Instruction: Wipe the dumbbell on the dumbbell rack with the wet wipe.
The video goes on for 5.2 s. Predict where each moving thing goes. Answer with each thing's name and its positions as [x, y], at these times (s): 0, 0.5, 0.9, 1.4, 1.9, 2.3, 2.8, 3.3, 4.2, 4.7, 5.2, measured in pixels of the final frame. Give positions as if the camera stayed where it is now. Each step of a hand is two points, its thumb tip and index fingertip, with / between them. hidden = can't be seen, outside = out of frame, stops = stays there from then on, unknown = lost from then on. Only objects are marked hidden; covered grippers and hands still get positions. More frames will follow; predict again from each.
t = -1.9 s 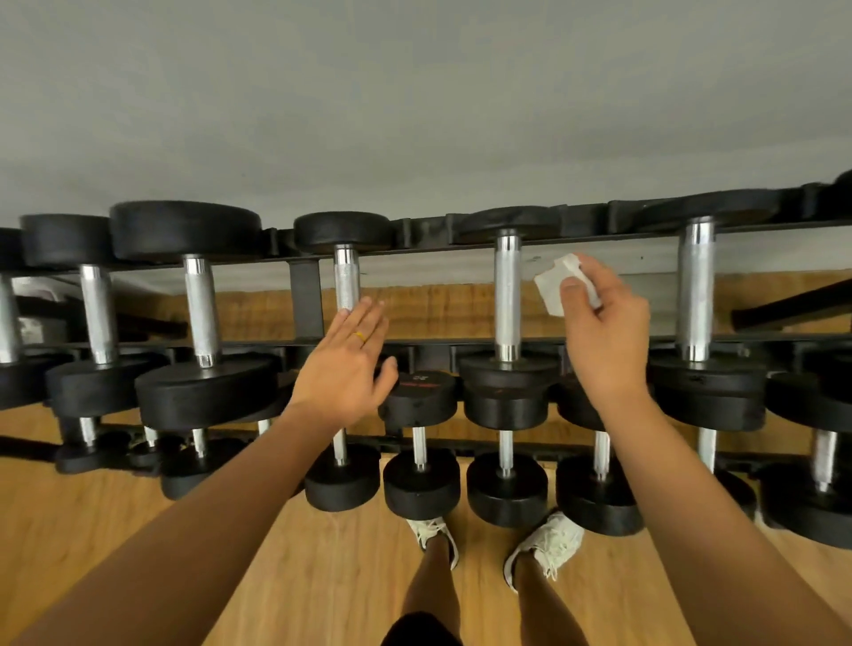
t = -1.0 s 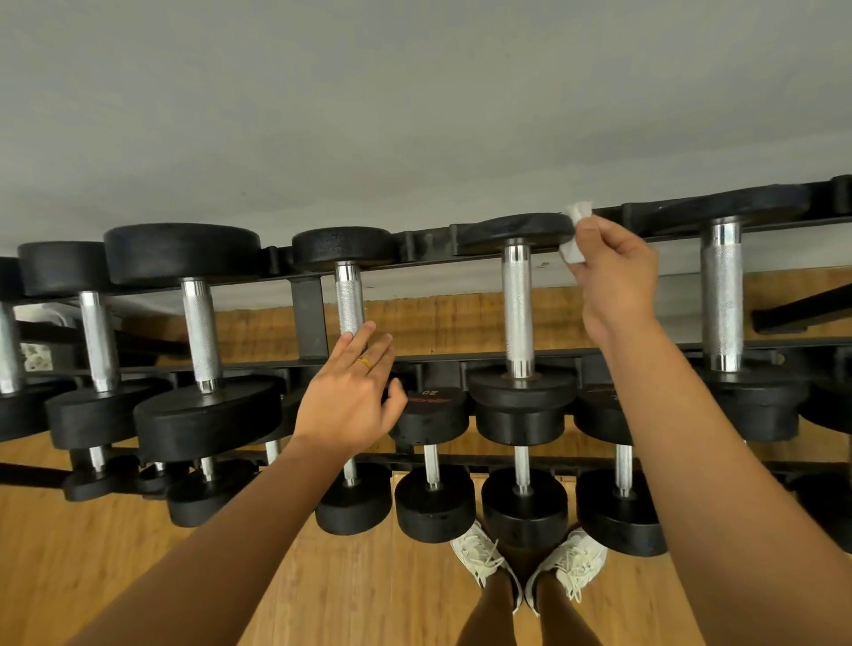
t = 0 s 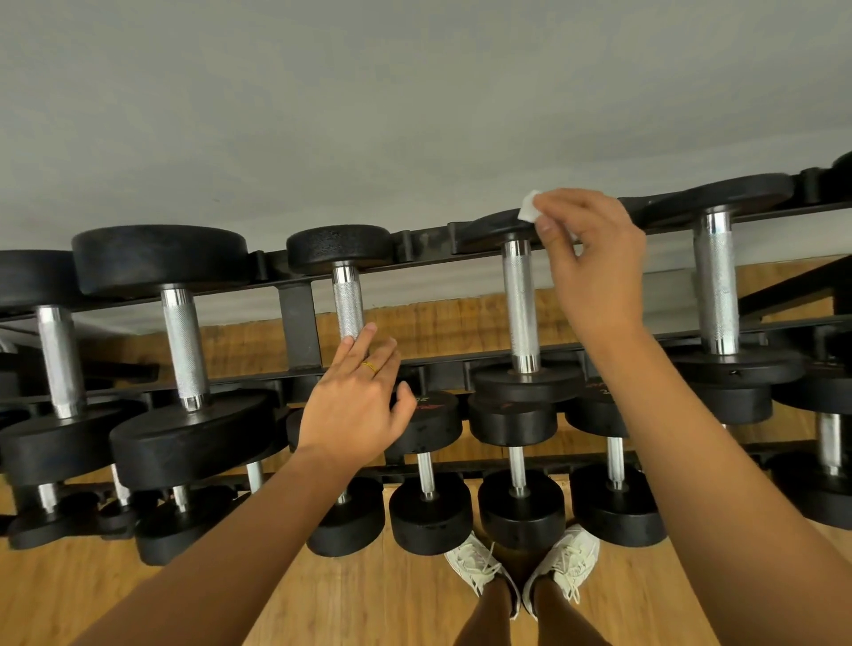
white wet wipe: [530, 208] [532, 207] [497, 221] [455, 235] [458, 255] [445, 252] [444, 247] [591, 221] [542, 270] [538, 270] [539, 276]
right hand: [547, 219]/[542, 197] [548, 221]/[541, 199] [511, 226]/[497, 211] [462, 229]/[452, 229] [468, 238]/[456, 254] [452, 235]/[437, 243] [454, 237]/[441, 241] [604, 228]/[593, 202] [539, 266]/[535, 252] stops

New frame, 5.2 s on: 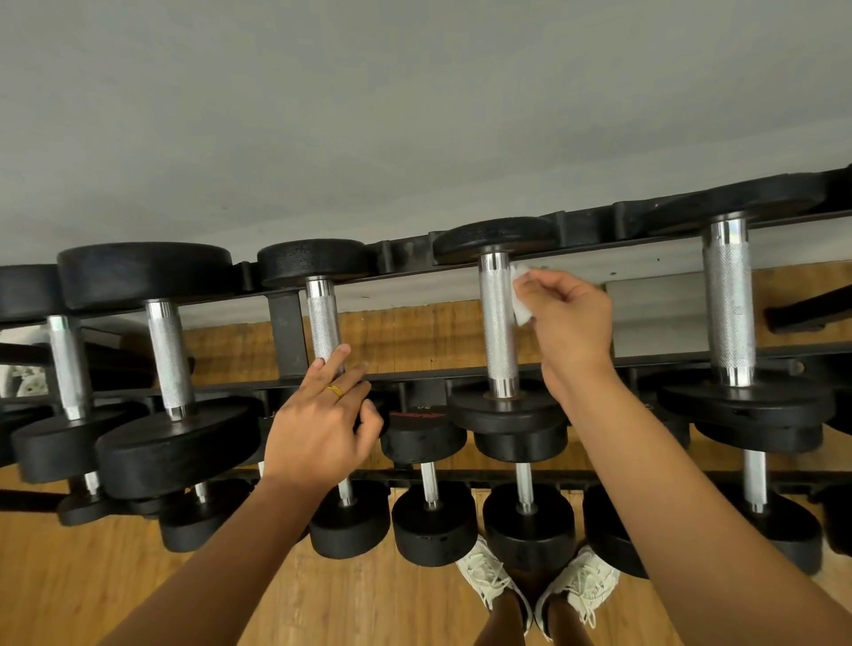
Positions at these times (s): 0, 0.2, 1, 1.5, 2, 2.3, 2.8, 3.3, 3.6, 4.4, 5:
white wet wipe: [520, 293] [519, 283] [517, 317] [518, 329] [520, 356] [521, 372] [526, 308] [506, 288] [508, 321] [513, 352] [516, 376]
left hand: [363, 395]/[361, 387] [363, 393]/[360, 382] [362, 396]/[360, 384] [362, 396]/[361, 385] [362, 395]/[361, 375] [363, 397]/[362, 379] [362, 395]/[360, 393] [361, 394]/[360, 399] [363, 395]/[362, 391] [387, 426]/[384, 392] [378, 416]/[384, 396]
right hand: [520, 281]/[522, 266] [519, 274]/[522, 261] [517, 303]/[516, 292] [513, 312]/[511, 306] [518, 345]/[514, 339] [515, 361]/[508, 356] [527, 297]/[522, 289] [507, 268]/[504, 260] [508, 301]/[501, 294] [513, 332]/[507, 328] [514, 365]/[508, 354]

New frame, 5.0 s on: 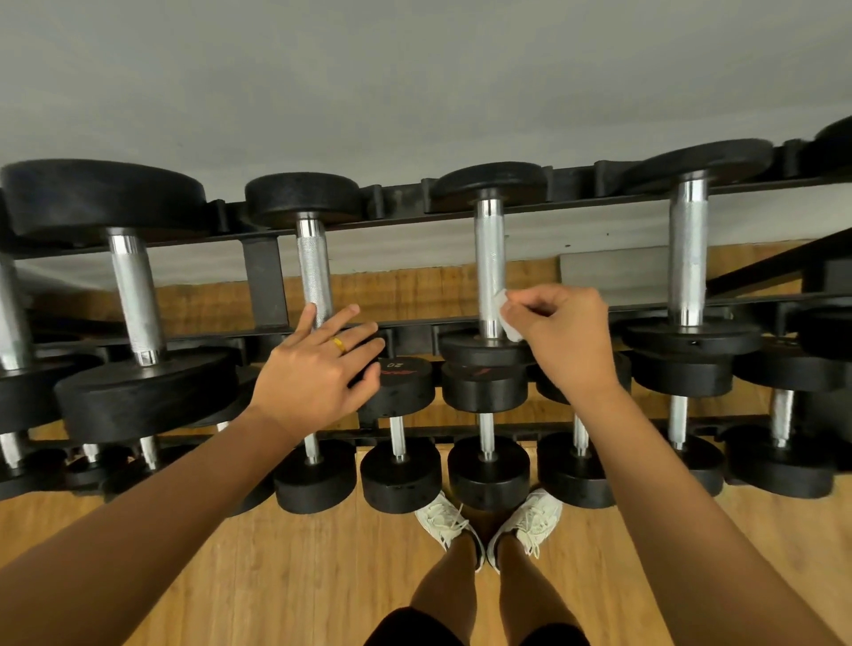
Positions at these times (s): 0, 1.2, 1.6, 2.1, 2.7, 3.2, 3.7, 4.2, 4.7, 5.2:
white wet wipe: [507, 316] [497, 241] [499, 254] [499, 306] [502, 316] [510, 242] [490, 242] [489, 260] [497, 298] [485, 326]
right hand: [506, 305]/[501, 296] [498, 231]/[494, 229] [500, 244]/[496, 241] [502, 293]/[497, 290] [504, 298]/[502, 281] [509, 232]/[510, 210] [492, 234]/[495, 219] [492, 253]/[494, 236] [496, 290]/[494, 278] [493, 322]/[487, 310]

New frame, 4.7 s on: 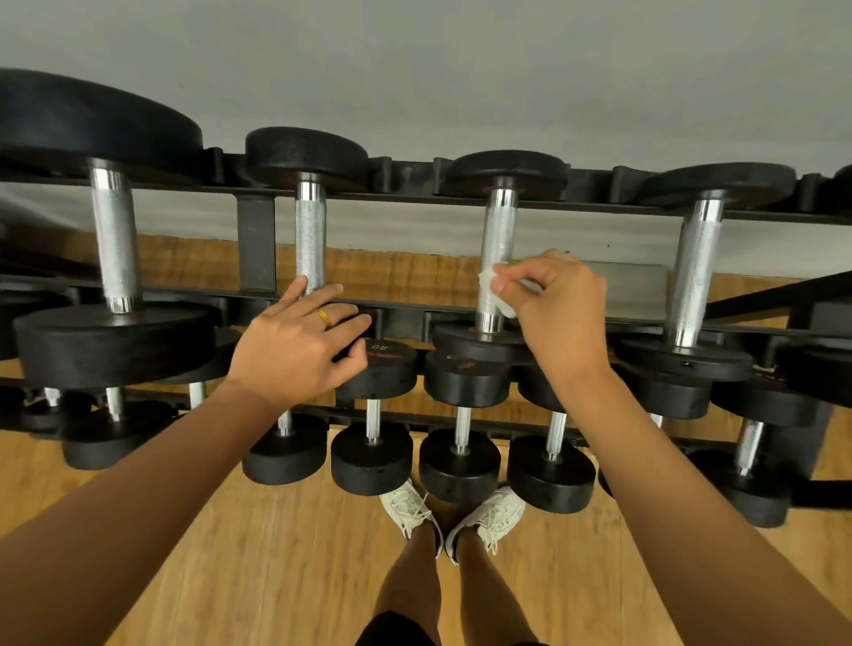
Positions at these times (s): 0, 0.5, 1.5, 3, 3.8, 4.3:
white wet wipe: [497, 292] [480, 318] [483, 255] hidden hidden hidden
right hand: [497, 283]/[496, 272] [489, 316]/[484, 303] [510, 260]/[493, 239] [527, 231]/[479, 234] [542, 238]/[472, 220] [549, 299]/[471, 290]

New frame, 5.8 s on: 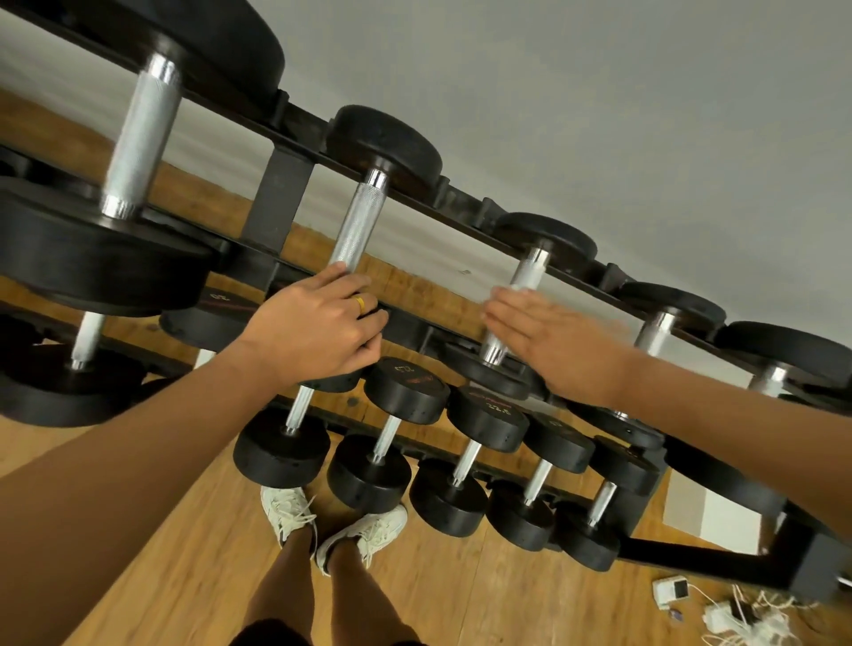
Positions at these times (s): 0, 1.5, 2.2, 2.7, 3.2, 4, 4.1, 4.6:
white wet wipe: hidden [500, 321] [523, 386] [527, 390] [535, 386] [489, 372] [514, 374] [450, 362]
left hand: [378, 323]/[376, 310] [379, 323]/[378, 305] [373, 351]/[383, 330] [374, 350]/[381, 330] [372, 346]/[375, 328] [378, 344]/[379, 327] stops
right hand: [543, 348]/[486, 313] [514, 332]/[507, 305] [537, 385]/[534, 369] [538, 387]/[541, 375] [550, 383]/[551, 370] [501, 389]/[505, 368] [518, 387]/[524, 368] [463, 362]/[456, 353]

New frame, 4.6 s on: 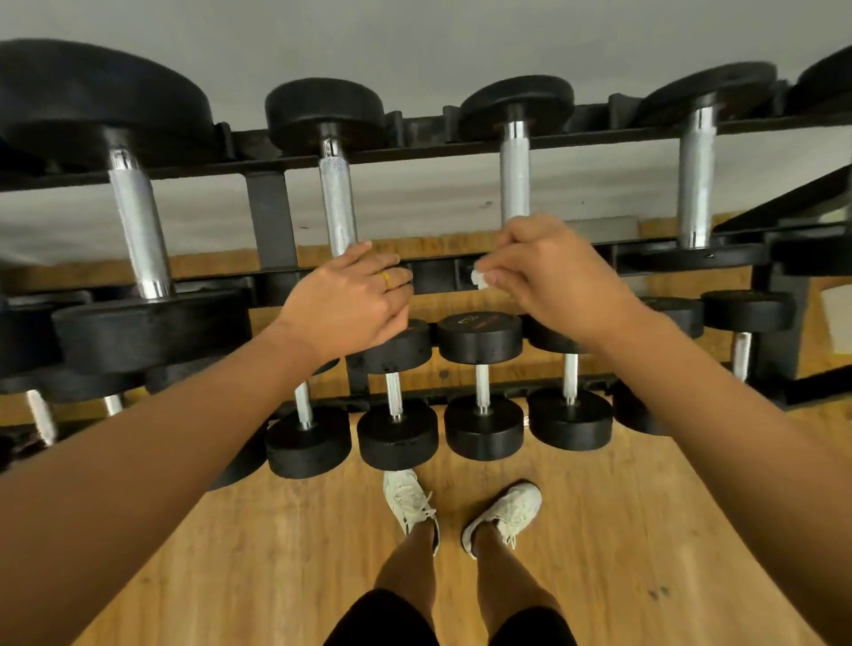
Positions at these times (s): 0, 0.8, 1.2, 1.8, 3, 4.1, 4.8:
white wet wipe: [479, 278] [491, 277] [464, 279] [567, 269] [741, 109] [783, 80] [770, 58]
left hand: [405, 294]/[402, 279] [404, 294]/[401, 284] [403, 295]/[400, 283] [438, 284]/[435, 263] [593, 245]/[543, 209] [588, 249]/[544, 216] [588, 239]/[543, 218]
right hand: [490, 272]/[481, 267] [476, 268]/[471, 275] [455, 267]/[453, 272] [569, 275]/[556, 242] [753, 100]/[747, 89] [794, 67]/[789, 48] [784, 57]/[761, 49]

